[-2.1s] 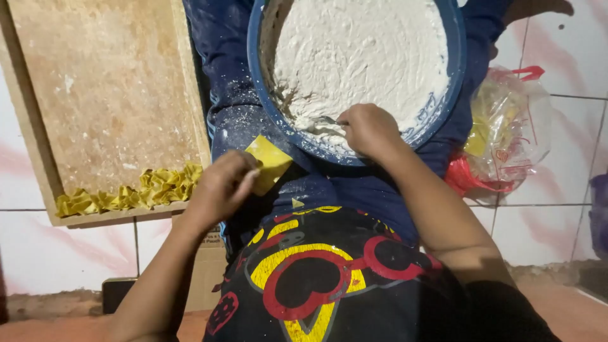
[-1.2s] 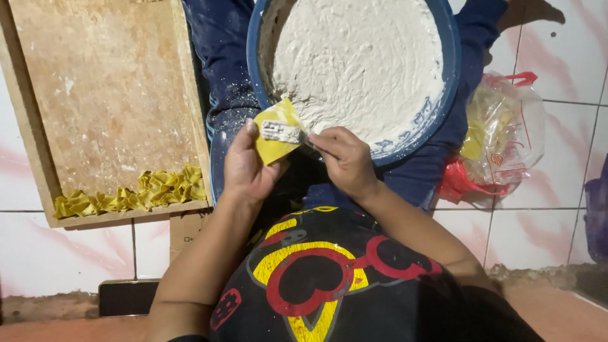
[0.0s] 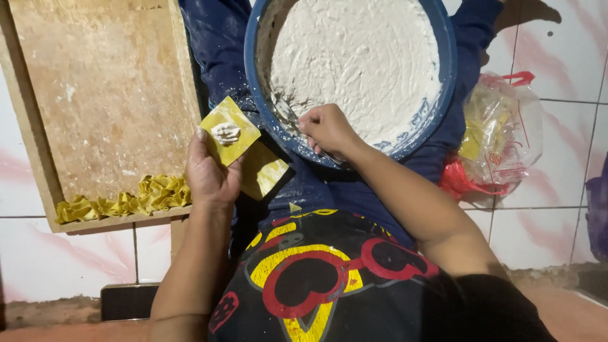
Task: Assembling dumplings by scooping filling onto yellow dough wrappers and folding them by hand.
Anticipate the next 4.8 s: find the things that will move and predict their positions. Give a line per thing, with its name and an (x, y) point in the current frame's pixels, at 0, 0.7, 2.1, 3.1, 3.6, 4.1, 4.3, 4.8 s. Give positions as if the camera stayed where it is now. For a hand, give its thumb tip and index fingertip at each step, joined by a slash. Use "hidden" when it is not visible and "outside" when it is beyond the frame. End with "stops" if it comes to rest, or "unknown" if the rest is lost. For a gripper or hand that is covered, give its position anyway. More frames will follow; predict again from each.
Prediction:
metal fork: (296, 121) (283, 135) (306, 144) (319, 113) (289, 136) (312, 113) (314, 115) (366, 124)
yellow dough wrapper: (229, 131) (247, 119) (279, 147) (301, 147) (291, 145) (133, 163) (132, 173) hidden
left hand: (200, 134)/(211, 123) (214, 115)/(231, 109) (262, 125)/(289, 119) (291, 148)/(287, 135) (288, 156)/(287, 140) (135, 165)/(128, 165) (131, 171)/(124, 175) (191, 168)/(183, 155)
right hand: (302, 125)/(300, 124) (301, 146)/(293, 136) (298, 142)/(298, 135) (310, 131)/(307, 138) (306, 143)/(289, 138) (318, 132)/(309, 132) (319, 133)/(314, 132) (376, 132)/(370, 127)

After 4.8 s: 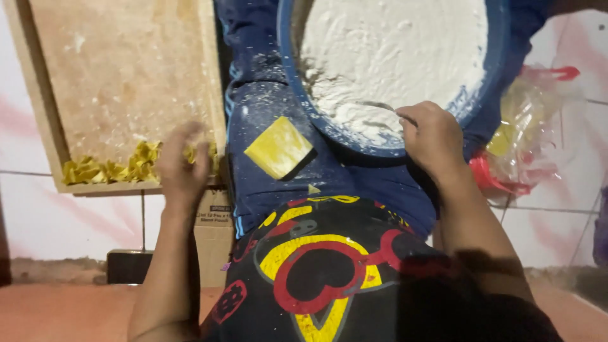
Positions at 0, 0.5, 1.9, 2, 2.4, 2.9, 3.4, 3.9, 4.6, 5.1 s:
metal fork: (395, 111) (398, 128) (361, 117) (360, 115) (337, 99) (300, 111) (306, 111) (312, 111) (330, 129) (322, 132)
yellow dough wrapper: (278, 147) (278, 147) (276, 126) (272, 124) (274, 121) (283, 126) (286, 128) (259, 119) (288, 134) (286, 124)
left hand: (204, 141)/(197, 126) (289, 174)/(284, 168) (293, 154)/(286, 154) (282, 152)/(276, 153) (266, 144)/(266, 147) (289, 144)/(283, 135) (288, 139)/(285, 139) (248, 121)/(249, 111) (265, 110)/(278, 126) (256, 108)/(274, 108)
right hand: (405, 121)/(399, 114) (409, 124)/(412, 132) (375, 128)/(369, 126) (371, 125)/(367, 124) (328, 119)/(329, 119) (293, 134)/(297, 137) (289, 137)/(293, 128) (328, 128)/(314, 120) (347, 121)/(335, 113) (337, 134)/(328, 126)

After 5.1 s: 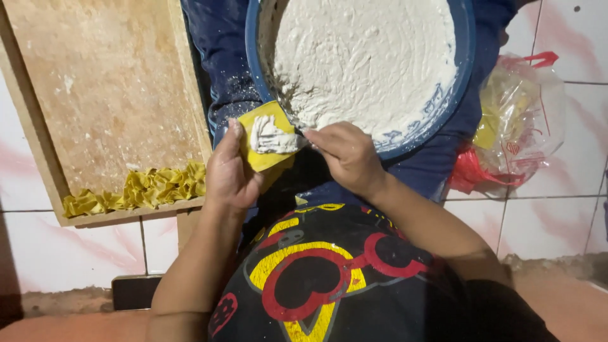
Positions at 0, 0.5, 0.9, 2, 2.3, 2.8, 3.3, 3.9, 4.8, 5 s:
metal fork: (298, 141) (297, 152) (303, 158) (339, 110) (315, 109) (317, 128) (346, 105) (347, 119) (278, 125) (271, 131)
yellow dough wrapper: (267, 136) (275, 135) (285, 147) (309, 138) (313, 127) (250, 136) (113, 170) hidden hidden hidden
yellow dough wrapper: hidden hidden hidden hidden hidden (275, 136) (275, 136) (270, 139) (260, 140) (259, 135)
left hand: (234, 124)/(252, 122) (238, 110)/(271, 122) (270, 121)/(293, 130) (303, 141)/(298, 130) (300, 142)/(307, 125) (259, 138)/(254, 127) (118, 172)/(114, 176) (274, 160)/(273, 151) (254, 147)/(254, 147) (262, 149)/(262, 151)
right hand: (314, 141)/(303, 134) (302, 140)/(297, 141) (294, 148)/(285, 133) (321, 129)/(320, 128) (309, 137)/(314, 125) (309, 134)/(306, 122) (341, 121)/(339, 126) (361, 128)/(356, 124) (279, 148)/(281, 144) (267, 154)/(270, 145)

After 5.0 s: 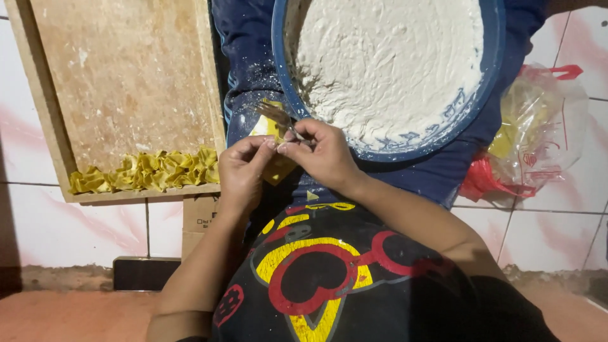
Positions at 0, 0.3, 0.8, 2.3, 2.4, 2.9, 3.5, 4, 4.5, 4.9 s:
metal fork: (288, 124) (306, 114) (299, 127) (309, 114) (316, 111) (342, 95) (367, 127) (367, 136) (330, 134) (370, 128)
yellow dough wrapper: (275, 128) (270, 131) (275, 129) (292, 129) (291, 130) (226, 117) (227, 131) (249, 119) (302, 124) (262, 114)
yellow dough wrapper: hidden (291, 125) (315, 110) stops
left hand: (277, 142)/(277, 145) (259, 140)/(258, 141) (275, 139)/(276, 141) (280, 133)/(282, 134) (267, 134)/(268, 135) (183, 136)/(202, 120) (192, 128)/(209, 107) (213, 124)/(229, 102) (272, 116)/(288, 107) (225, 112)/(242, 105)
right hand: (282, 148)/(286, 139) (306, 131)/(308, 127) (291, 143)/(296, 136) (307, 128)/(308, 129) (315, 123)/(313, 125) (341, 111)/(343, 95) (387, 128)/(383, 134) (378, 139)/(371, 137) (341, 142)/(337, 135) (381, 132)/(377, 132)

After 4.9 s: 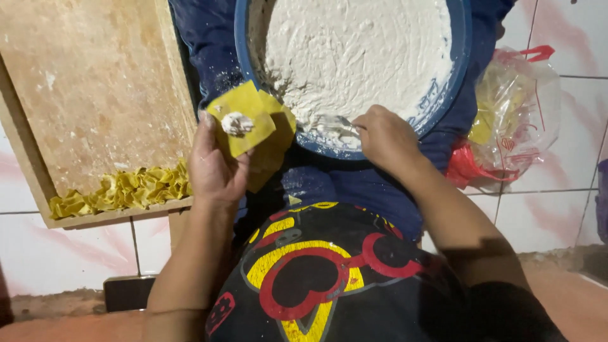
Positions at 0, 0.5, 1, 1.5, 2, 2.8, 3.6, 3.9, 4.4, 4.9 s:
metal fork: (350, 125) (363, 132) (366, 137) (324, 137) (317, 137) (304, 140) (307, 142) (321, 117) (312, 109) (305, 125)
yellow dough wrapper: (239, 119) (245, 129) (253, 129) (299, 158) (265, 134) (283, 152) (295, 147) (298, 140) (299, 128) (297, 136)
left hand: (201, 120)/(219, 111) (210, 126)/(225, 119) (218, 123)/(237, 118) (267, 130)/(283, 134) (222, 116)/(249, 117) (272, 116)/(297, 142) (295, 147)/(292, 127) (290, 139)/(289, 131) (297, 134)/(290, 126) (299, 151)/(293, 129)
right hand: (360, 129)/(357, 128) (379, 132)/(371, 133) (384, 138)/(375, 136) (344, 134)/(339, 134) (343, 138)/(335, 137) (296, 144)/(298, 131) (318, 136)/(302, 140) (317, 134)/(312, 134) (297, 146)/(305, 125) (299, 136)/(297, 133)

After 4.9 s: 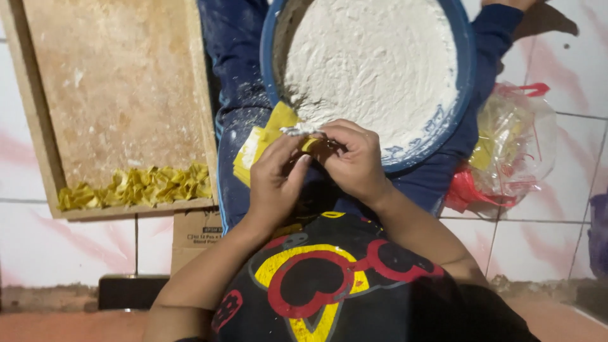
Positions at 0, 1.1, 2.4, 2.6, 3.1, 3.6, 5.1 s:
metal fork: (318, 132) (348, 123) (362, 127) (341, 120) (315, 123) (316, 123) (352, 113)
yellow dough wrapper: (310, 143) (112, 177) hidden hidden hidden hidden hidden
yellow dough wrapper: (265, 144) (265, 144) (271, 136) (285, 140) (306, 153) (305, 144) (332, 129)
left hand: (310, 157)/(306, 136) (114, 179)/(108, 177) (259, 132)/(263, 125) (274, 131)/(271, 128) (300, 149)/(299, 141) (298, 143)/(292, 137) (320, 124)/(321, 118)
right hand: (312, 143)/(310, 140) (346, 139)/(342, 133) (373, 132)/(369, 129) (344, 133)/(342, 128) (305, 146)/(310, 145) (307, 144)/(311, 143) (334, 136)/(337, 127)

